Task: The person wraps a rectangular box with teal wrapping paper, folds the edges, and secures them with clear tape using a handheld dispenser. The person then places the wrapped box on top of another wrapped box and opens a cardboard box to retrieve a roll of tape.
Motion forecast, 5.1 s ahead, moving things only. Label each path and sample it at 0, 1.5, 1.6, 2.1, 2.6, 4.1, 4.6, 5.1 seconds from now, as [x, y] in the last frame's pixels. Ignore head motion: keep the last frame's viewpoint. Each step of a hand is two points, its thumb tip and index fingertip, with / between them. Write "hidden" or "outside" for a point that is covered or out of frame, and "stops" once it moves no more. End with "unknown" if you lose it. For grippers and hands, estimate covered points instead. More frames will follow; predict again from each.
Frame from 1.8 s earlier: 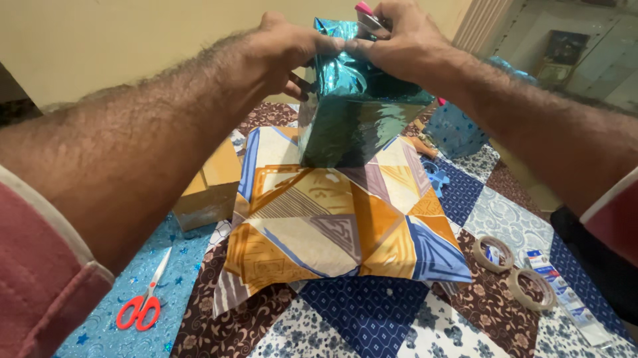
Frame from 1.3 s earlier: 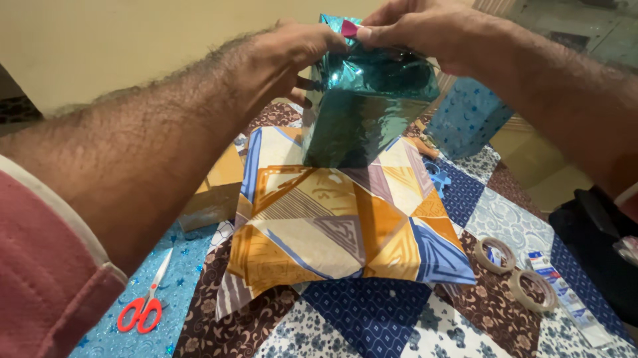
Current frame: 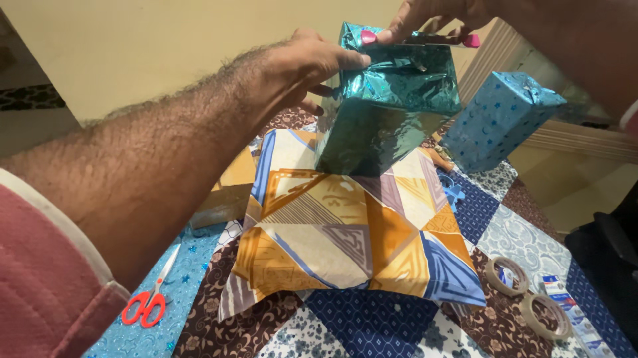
box wrapped in shiny teal foil: [384, 102] [386, 112] [385, 112] [384, 112] [383, 111] [375, 112] [373, 116] [385, 109]
metal stapler with pink tips: [421, 40] [456, 63] [452, 69] [443, 77] [455, 73] [418, 96] [406, 101] [459, 100]
left hand: [368, 65]/[351, 64] [352, 71]/[394, 67] [366, 69]/[391, 74] [367, 137]/[388, 76] [370, 127]/[390, 74] [361, 127]/[396, 37] [358, 135]/[389, 37] [367, 134]/[408, 62]
right hand: [386, 46]/[400, 42] [448, 19]/[442, 24] [442, 25]/[436, 29] [415, 47]/[413, 44] [427, 49]/[418, 26] [411, 85]/[401, 56] [406, 89]/[402, 43] [465, 83]/[488, 34]

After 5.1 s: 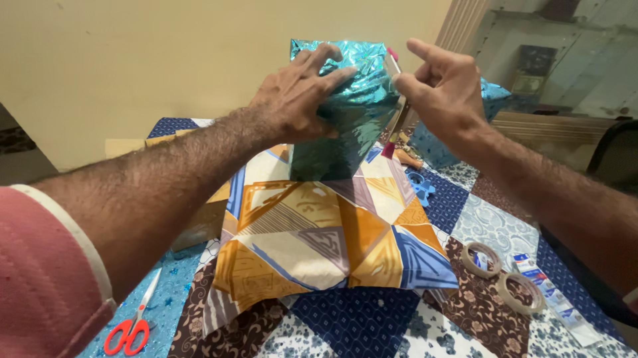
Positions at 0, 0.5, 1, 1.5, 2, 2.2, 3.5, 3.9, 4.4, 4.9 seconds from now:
metal stapler with pink tips: [401, 97] [388, 95] [385, 93] [384, 93] [403, 75] [395, 80] [349, 99] [345, 99] [343, 96] [422, 81]
left hand: [327, 136]/[352, 68] [331, 131]/[360, 76] [332, 124]/[353, 69] [330, 122]/[339, 69] [348, 97]/[336, 85] [310, 70]/[279, 29] [317, 64]/[310, 70] [317, 47]/[302, 56] [315, 62]/[307, 80] [313, 80]/[285, 25]
right hand: [402, 82]/[416, 38] [384, 85]/[382, 42] [383, 86]/[363, 52] [373, 85]/[355, 57] [405, 53]/[410, 24] [394, 67]/[389, 36] [345, 91]/[337, 59] [339, 89]/[331, 64] [344, 84]/[342, 69] [434, 71]/[429, 78]

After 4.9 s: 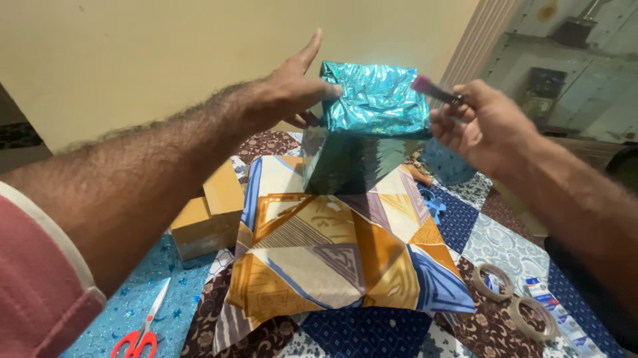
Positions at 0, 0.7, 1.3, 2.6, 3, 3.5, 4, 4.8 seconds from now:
box wrapped in shiny teal foil: [363, 129] [358, 128] [335, 141] [352, 144] [349, 145] [352, 148] [348, 142] [346, 142]
metal stapler with pink tips: [445, 96] [438, 148] [410, 76] [411, 92] [425, 108] [427, 118] [417, 100] [417, 91]
left hand: [337, 92]/[310, 36] [366, 88]/[319, 33] [355, 101]/[348, 42] [365, 119]/[349, 86] [369, 112]/[347, 97] [368, 117]/[353, 88] [367, 107]/[346, 89] [360, 96]/[364, 84]
right hand: [458, 88]/[451, 94] [447, 115]/[428, 139] [414, 47]/[396, 64] [405, 83]/[403, 71] [405, 96]/[403, 102] [410, 106]/[406, 107] [401, 92]/[400, 87] [393, 99]/[393, 76]

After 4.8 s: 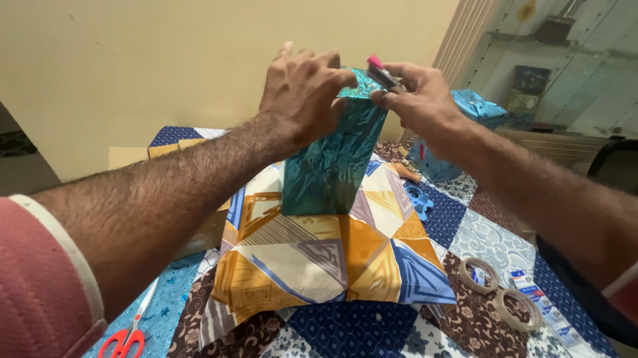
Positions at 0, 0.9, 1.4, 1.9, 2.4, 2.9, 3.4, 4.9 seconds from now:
box wrapped in shiny teal foil: [332, 142] [333, 142] [332, 140] [332, 143] [331, 142] [332, 142] [328, 144] [316, 142]
metal stapler with pink tips: [399, 92] [392, 97] [395, 102] [401, 113] [381, 93] [378, 104] [375, 113] [371, 133]
left hand: [343, 97]/[347, 86] [339, 105]/[346, 95] [285, 136]/[266, 136] [327, 108]/[335, 93] [335, 111]/[334, 89] [336, 111]/[331, 78] [334, 113]/[343, 76] [334, 112]/[321, 62]
right hand: [376, 99]/[376, 77] [366, 103]/[368, 98] [370, 104]/[372, 109] [372, 91]/[368, 97] [368, 85]/[360, 60] [367, 90]/[359, 74] [361, 93]/[356, 73] [344, 117]/[345, 101]

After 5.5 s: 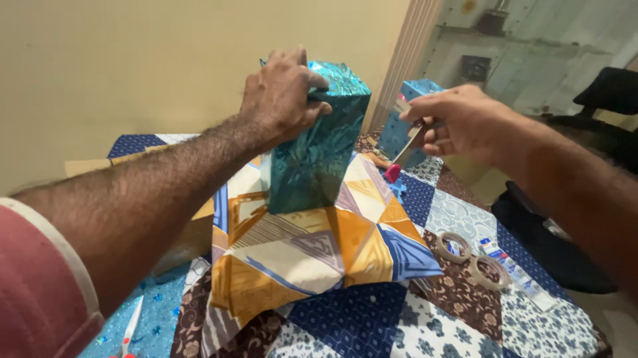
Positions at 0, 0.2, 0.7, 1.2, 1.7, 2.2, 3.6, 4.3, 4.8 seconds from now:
box wrapped in shiny teal foil: [314, 137] [318, 140] [328, 135] [313, 133] [316, 154] [329, 173] [345, 170] [345, 118] [328, 133]
metal stapler with pink tips: [412, 137] [413, 150] [421, 139] [383, 161] [399, 150] [400, 180] [412, 189] [411, 104] [391, 111]
left hand: [330, 112]/[324, 89] [327, 114]/[323, 93] [334, 110]/[301, 48] [289, 151]/[277, 153] [293, 126]/[270, 119] [330, 162]/[296, 121] [335, 111]/[313, 147] [284, 107]/[340, 151] [355, 130]/[335, 81]
right hand: [409, 116]/[410, 115] [407, 130]/[411, 134] [407, 117]/[408, 124] [358, 142]/[350, 133] [365, 131]/[364, 131] [366, 165]/[370, 161] [419, 135]/[377, 155] [373, 102]/[375, 75] [353, 101]/[347, 71]

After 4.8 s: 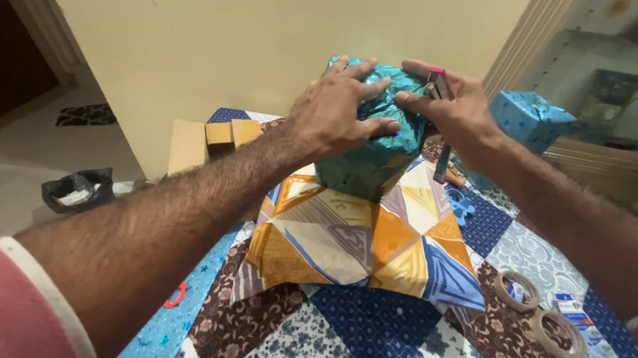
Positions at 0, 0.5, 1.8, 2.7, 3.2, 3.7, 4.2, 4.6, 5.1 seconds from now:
box wrapped in shiny teal foil: [369, 129] [366, 120] [371, 120] [366, 116] [369, 119] [369, 118] [371, 117] [371, 115] [363, 116]
metal stapler with pink tips: [443, 117] [448, 91] [439, 92] [456, 92] [459, 84] [466, 77] [465, 86] [465, 89] [467, 70]
left hand: [395, 131]/[387, 78] [387, 102]/[384, 85] [386, 130]/[387, 76] [386, 126]/[408, 77] [380, 131]/[418, 86] [382, 130]/[419, 86] [382, 129]/[416, 85] [386, 127]/[415, 84] [386, 132]/[402, 67]
right hand: [401, 100]/[405, 68] [435, 59]/[421, 50] [413, 77]/[405, 63] [448, 74]/[440, 47] [440, 78]/[427, 62] [444, 75]/[431, 61] [446, 83]/[430, 69] [447, 84]/[427, 73] [465, 62]/[469, 48]

